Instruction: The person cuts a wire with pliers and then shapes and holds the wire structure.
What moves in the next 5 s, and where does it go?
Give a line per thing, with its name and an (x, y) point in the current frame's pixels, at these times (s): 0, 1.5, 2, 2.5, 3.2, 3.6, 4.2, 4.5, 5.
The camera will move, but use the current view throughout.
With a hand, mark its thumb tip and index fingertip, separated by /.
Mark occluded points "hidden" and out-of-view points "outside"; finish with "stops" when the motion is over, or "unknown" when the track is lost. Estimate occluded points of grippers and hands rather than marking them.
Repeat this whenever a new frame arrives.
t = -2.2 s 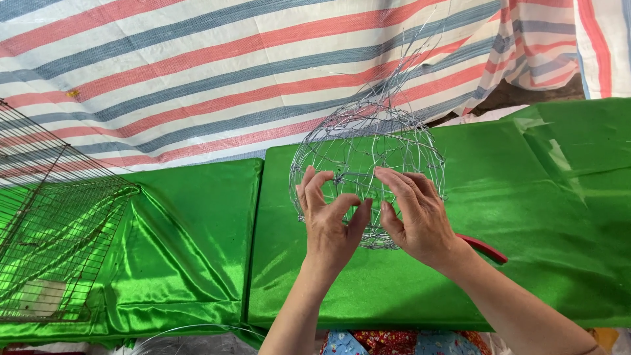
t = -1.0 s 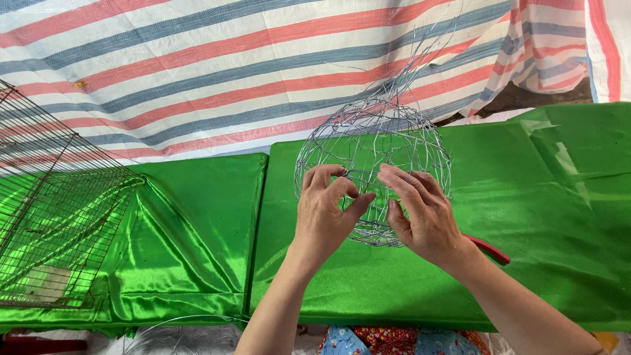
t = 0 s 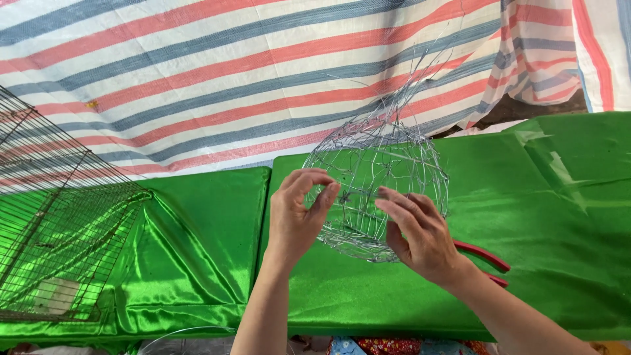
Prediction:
rounded silver wire basket frame: (377, 185) (350, 199) (350, 205) (354, 204) (353, 209) (348, 207) (343, 206) (343, 205) (349, 206)
left hand: (338, 187)/(335, 185) (327, 215)/(315, 221) (355, 243)/(340, 243) (354, 238)/(344, 232) (336, 196)/(335, 178) (333, 188)/(335, 180) (348, 183)/(336, 193) stops
right hand: (392, 219)/(373, 201) (385, 274)/(391, 247) (379, 229)/(379, 209) (348, 191)/(350, 167) (319, 161)/(315, 145) (314, 149)/(311, 146) (383, 133)/(370, 149) (409, 125)/(407, 120) (405, 115)/(400, 114)

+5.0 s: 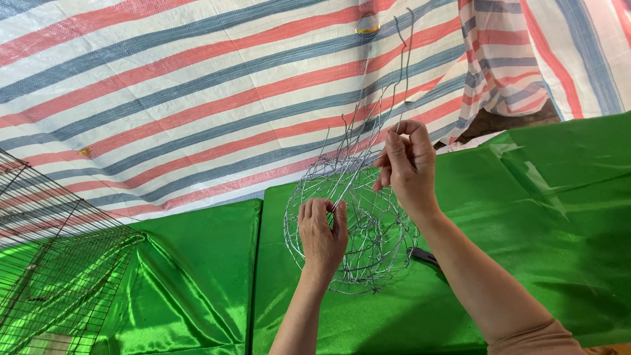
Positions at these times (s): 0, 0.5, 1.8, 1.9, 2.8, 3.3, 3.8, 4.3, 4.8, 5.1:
rounded silver wire basket frame: (348, 225) (354, 224) (315, 233) (314, 233) (289, 241) (295, 243) (318, 232) (352, 225) (347, 221) (348, 219)
left hand: (341, 203)/(335, 216) (343, 200)/(329, 195) (292, 123)/(308, 138) (283, 125)/(304, 139) (265, 148)/(292, 158) (268, 148)/(295, 155) (361, 130)/(358, 97) (356, 192)/(323, 151) (332, 269)/(324, 258) (344, 285)/(342, 277)
right hand: (389, 138)/(385, 137) (390, 148)/(389, 140) (317, 236)/(314, 217) (320, 237)/(318, 219) (343, 231)/(336, 210) (354, 228)/(347, 209) (358, 224)/(362, 218) (368, 211)/(362, 189) (413, 226)/(410, 216) (414, 242)/(412, 237)

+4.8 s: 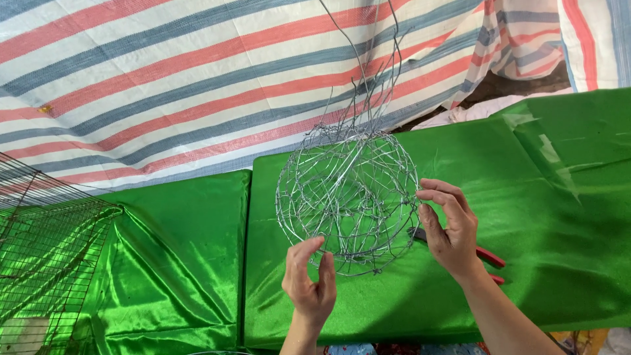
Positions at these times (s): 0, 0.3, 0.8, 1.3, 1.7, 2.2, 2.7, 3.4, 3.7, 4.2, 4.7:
rounded silver wire basket frame: (347, 200) (347, 195) (346, 191) (326, 159) (323, 131) (322, 124) (328, 128) (323, 123) (322, 122) (322, 125) (328, 120)
left hand: (329, 254)/(320, 243) (341, 268)/(340, 261) (372, 270)/(363, 251) (337, 226)/(332, 219) (320, 176)/(317, 166) (318, 166)/(315, 158) (324, 167)/(325, 163) (319, 149)/(320, 149) (319, 145)/(320, 145) (320, 147)/(322, 146) (310, 155)/(317, 143)
right hand: (422, 207)/(419, 196) (420, 222)/(418, 217) (401, 232)/(394, 224) (384, 193)/(378, 183) (387, 195)/(380, 188) (374, 186)/(367, 180) (353, 178)/(347, 175) (346, 159)/(345, 159) (340, 156)/(341, 160) (347, 151)/(347, 162) (353, 155)/(352, 160)

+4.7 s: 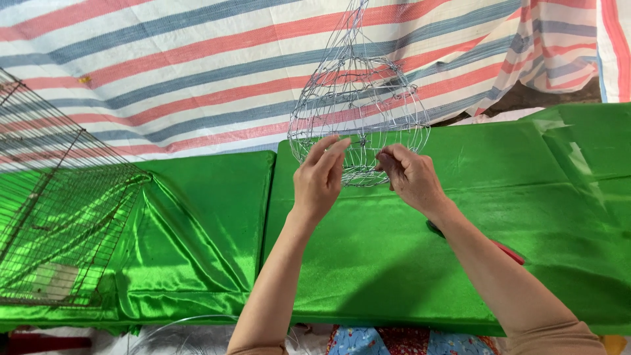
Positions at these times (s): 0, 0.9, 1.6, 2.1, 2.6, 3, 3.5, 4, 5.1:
rounded silver wire basket frame: (359, 120) (393, 95) (412, 83) (416, 75) (429, 74) (431, 77) (433, 77) stops
left hand: (339, 153)/(347, 141) (351, 191)/(351, 174) (390, 212)/(386, 196) (382, 209)/(380, 195) (373, 204)/(371, 191) stops
right hand: (381, 158)/(379, 163) (423, 126)/(419, 131) (455, 91)/(451, 95) (458, 83)/(453, 92) (471, 90)/(466, 95) (481, 93)/(474, 101) (487, 98)/(480, 105) (490, 102)/(483, 108) (487, 108)/(481, 115)

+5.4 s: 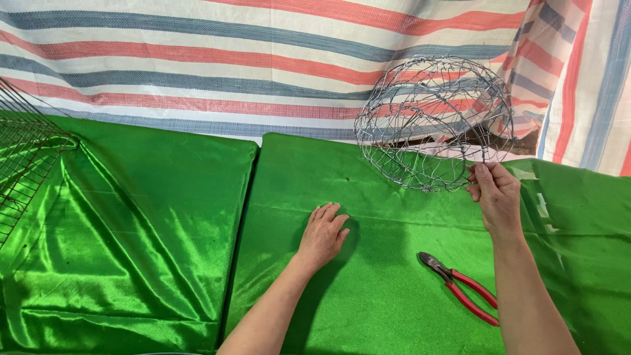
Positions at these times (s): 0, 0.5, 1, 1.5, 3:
right hand: (478, 167)/(470, 171) (478, 169)/(469, 172) (479, 168)/(470, 172) (468, 172)/(460, 175) (451, 179)/(446, 186)

